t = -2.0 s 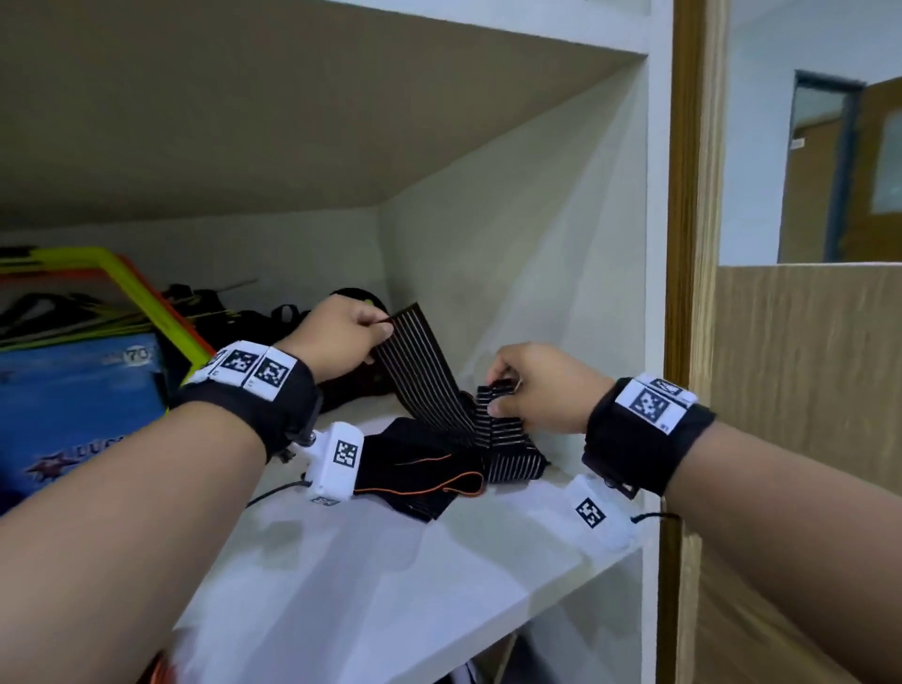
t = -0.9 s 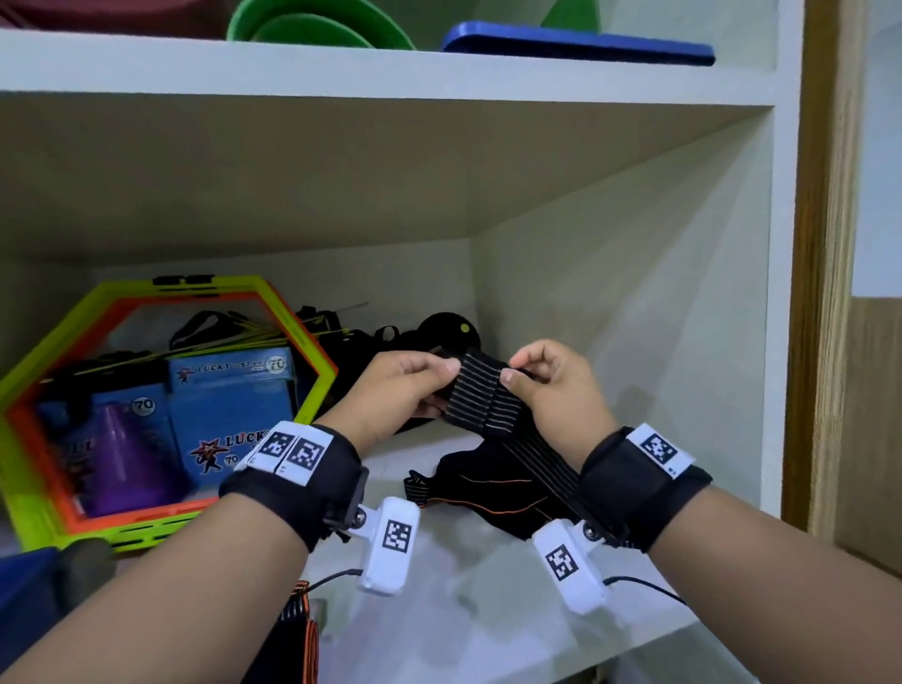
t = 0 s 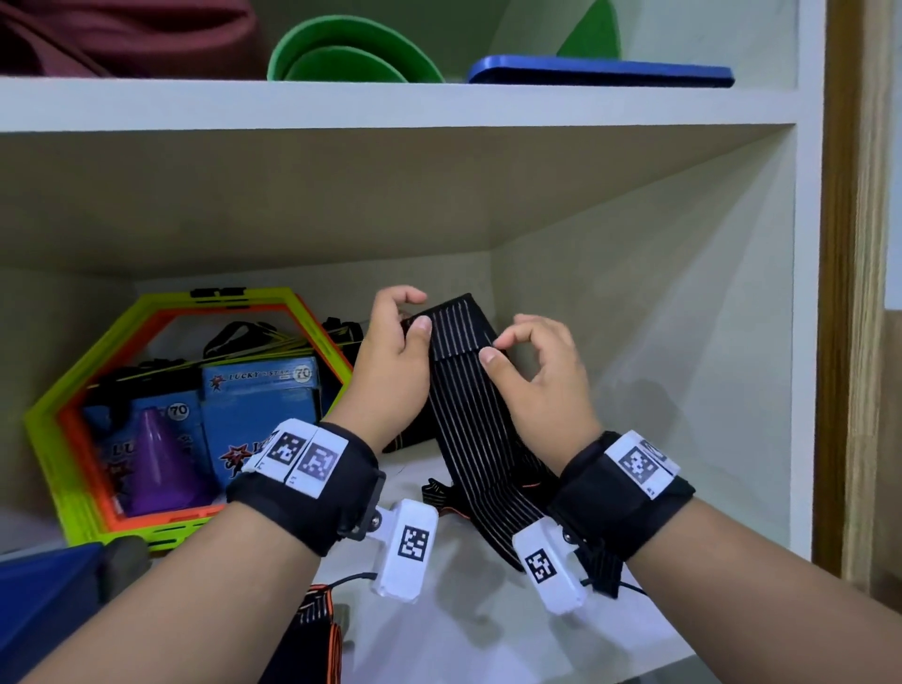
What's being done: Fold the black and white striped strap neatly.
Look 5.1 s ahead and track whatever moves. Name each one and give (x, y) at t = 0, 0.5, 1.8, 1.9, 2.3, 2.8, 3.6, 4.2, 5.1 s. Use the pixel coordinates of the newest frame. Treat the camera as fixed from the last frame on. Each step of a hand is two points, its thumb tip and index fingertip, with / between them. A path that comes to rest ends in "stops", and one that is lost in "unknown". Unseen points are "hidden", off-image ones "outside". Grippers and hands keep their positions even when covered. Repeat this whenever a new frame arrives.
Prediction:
black and white striped strap: (475, 430) (453, 489) (445, 550) (444, 543) (425, 575) (441, 586) (444, 594) (451, 628) (440, 622)
left hand: (423, 316)/(430, 297) (448, 328)/(424, 298) (392, 415)/(393, 412) (396, 431)/(396, 425) (386, 466)/(384, 457) (419, 543)/(421, 543) (436, 663)/(432, 659) outside (397, 481)/(385, 492)
right hand: (486, 355)/(495, 351) (465, 351)/(475, 342) (486, 608)/(465, 586) (482, 604)/(467, 584) (470, 619)/(470, 585) (475, 584)/(474, 573) (490, 644)/(482, 622) (516, 643)/(499, 629) (451, 526)/(449, 525)

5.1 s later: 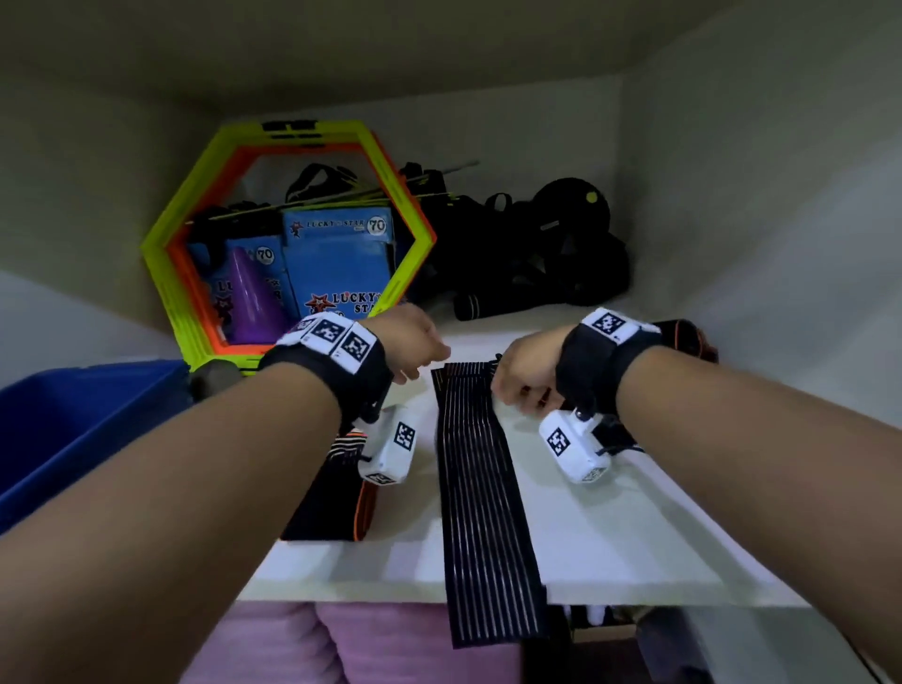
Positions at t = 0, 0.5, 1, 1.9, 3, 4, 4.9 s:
black and white striped strap: (479, 494) (475, 468) (470, 470) (477, 497) (469, 493) (472, 480) (473, 481)
left hand: (450, 349)/(438, 359) (442, 363)/(440, 366) (441, 356)/(446, 352) (484, 374)/(482, 366) (450, 608)/(468, 583) (439, 531)/(412, 579) (462, 594)/(464, 538)
right hand: (505, 405)/(504, 404) (514, 366)/(520, 369) (494, 362)/(483, 363) (492, 489)/(488, 468) (535, 608)/(506, 575) (526, 547)/(513, 524) (515, 585)/(515, 538)

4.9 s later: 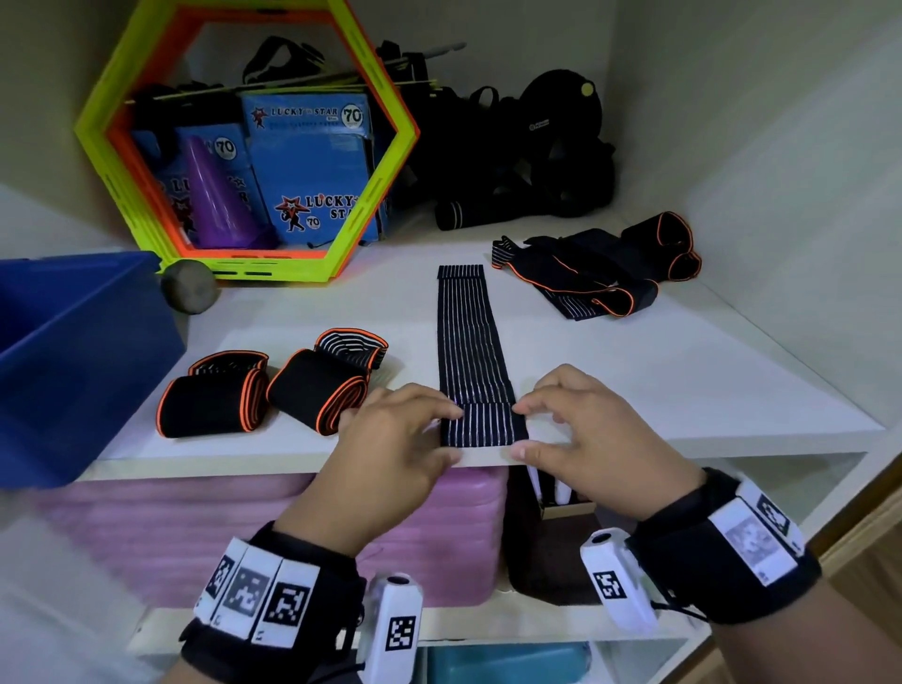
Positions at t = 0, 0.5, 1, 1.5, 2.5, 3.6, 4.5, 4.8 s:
black and white striped strap: (474, 360) (480, 356) (491, 361) (490, 357) (490, 361) (499, 355) (527, 356) (540, 370)
left hand: (466, 454)/(465, 410) (447, 399)/(436, 387) (458, 408)/(459, 399) (468, 428)/(466, 398) (450, 393)/(455, 412) (479, 422)/(471, 374) (490, 401)/(488, 358) (498, 420)/(496, 382)
right hand: (513, 446)/(511, 410) (518, 383)/(543, 423) (502, 400)/(514, 395) (532, 393)/(543, 429) (503, 426)/(514, 383) (528, 409)/(514, 360) (533, 415)/(526, 346) (552, 405)/(542, 366)

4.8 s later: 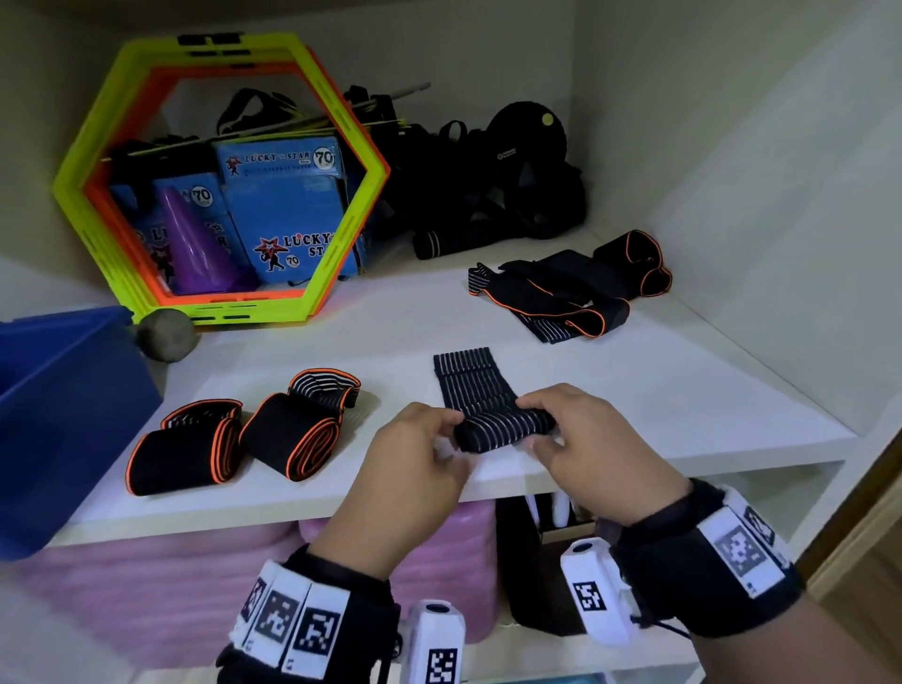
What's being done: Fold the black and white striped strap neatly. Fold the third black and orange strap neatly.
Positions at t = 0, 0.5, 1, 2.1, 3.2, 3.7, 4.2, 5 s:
black and white striped strap: (490, 412) (501, 416) (503, 400) (391, 343) (248, 375) (225, 372) stops
black strap with orange edges: (571, 288) (571, 288) (571, 288) (571, 288) hidden hidden (544, 288) (569, 313)
rolled black and orange strap: (296, 427) (296, 427) (296, 427) (296, 427) (293, 399) (288, 408) hidden hidden
left hand: (472, 454)/(468, 416) (481, 408)/(459, 459) (485, 427)/(468, 447) (279, 369)/(286, 342) (309, 461)/(315, 405) (315, 378)/(306, 344) (485, 281)/(481, 273) (509, 285)/(501, 292)
right hand: (525, 435)/(513, 396) (522, 409)/(547, 420) (503, 415)/(514, 351) (396, 337)/(405, 325) (259, 363)/(281, 355) (299, 308)/(320, 309) (567, 291)/(578, 287) (624, 298)/(639, 295)

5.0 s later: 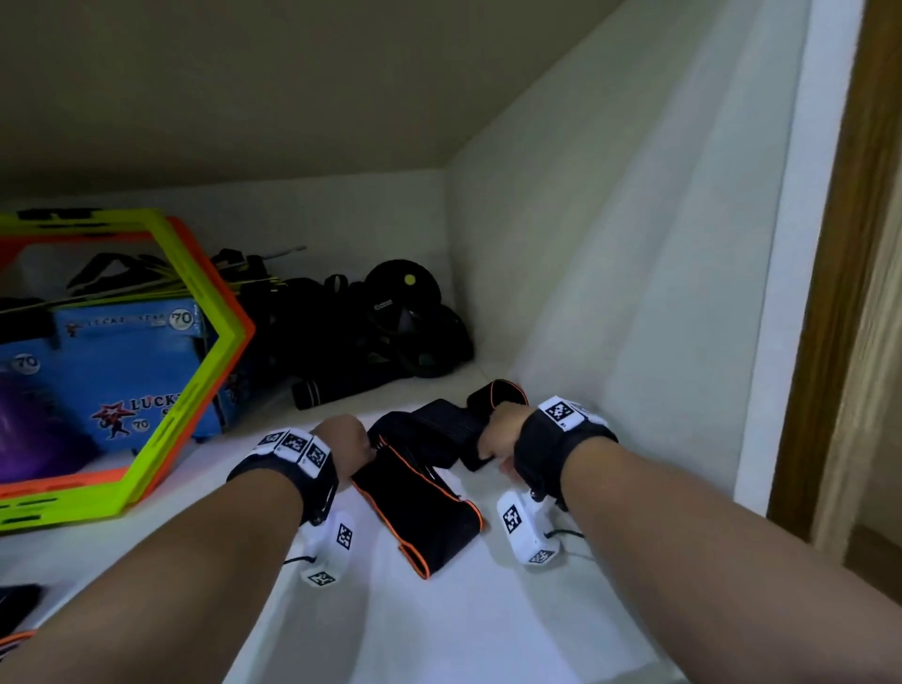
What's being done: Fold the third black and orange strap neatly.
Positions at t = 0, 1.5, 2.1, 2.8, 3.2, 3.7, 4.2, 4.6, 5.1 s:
black strap with orange edges: (420, 487) (351, 444) (293, 494) (136, 591) (40, 663) outside outside (178, 659) (249, 601)
left hand: (368, 449)/(355, 460) (293, 337)/(300, 332) (256, 369)/(253, 354) (155, 365)/(169, 351) (77, 448)/(163, 405) (65, 393)/(102, 307) (181, 487)/(138, 413) (232, 440)/(235, 361) (273, 456)/(276, 407)
right hand: (478, 463)/(493, 458) (393, 311)/(389, 280) (357, 341)/(353, 338) (234, 374)/(248, 380) (179, 418)/(188, 393) (176, 411)/(77, 365) (233, 392)/(233, 307) (266, 455)/(288, 380) outside/(297, 607)

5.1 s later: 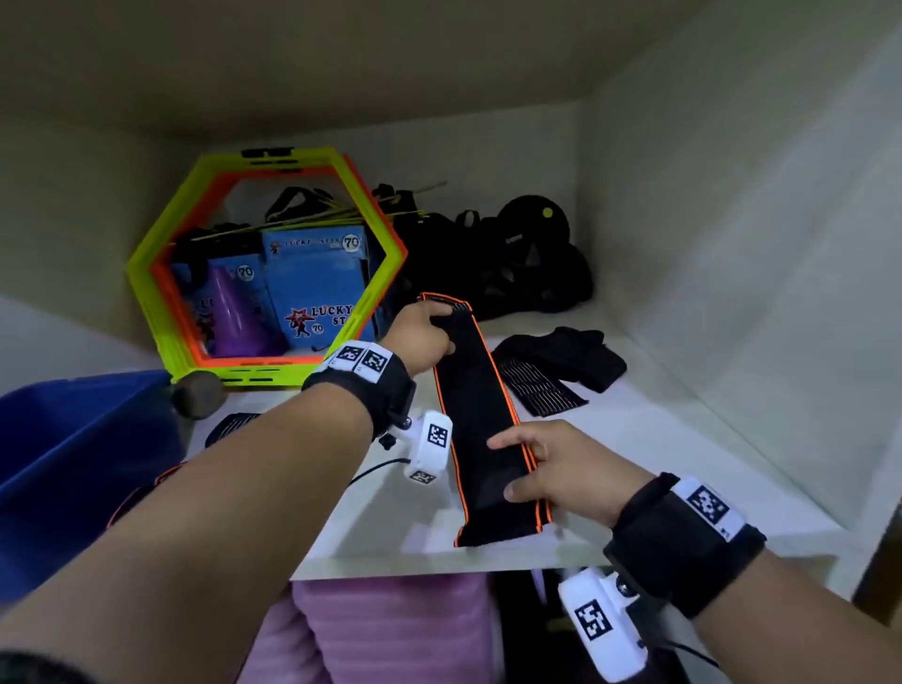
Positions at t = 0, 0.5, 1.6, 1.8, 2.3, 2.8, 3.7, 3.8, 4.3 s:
black strap with orange edges: (479, 416) (483, 452) (476, 454) (477, 452) (475, 449) (473, 443) (484, 435) (487, 435) (485, 443)
left hand: (450, 346)/(449, 309) (458, 397)/(461, 377) (465, 542)/(464, 495) (460, 525)/(457, 545) (457, 482)/(431, 530) (462, 490)/(473, 487) (463, 457)/(435, 503) (462, 452)/(432, 496) (477, 460)/(440, 495)
right hand: (501, 499)/(483, 446) (507, 481)/(508, 476) (552, 527)/(520, 492) (523, 525)/(538, 534) (518, 483)/(549, 519) (523, 492)/(491, 478) (505, 463)/(542, 487) (505, 460)/(542, 484) (513, 467)/(542, 474)

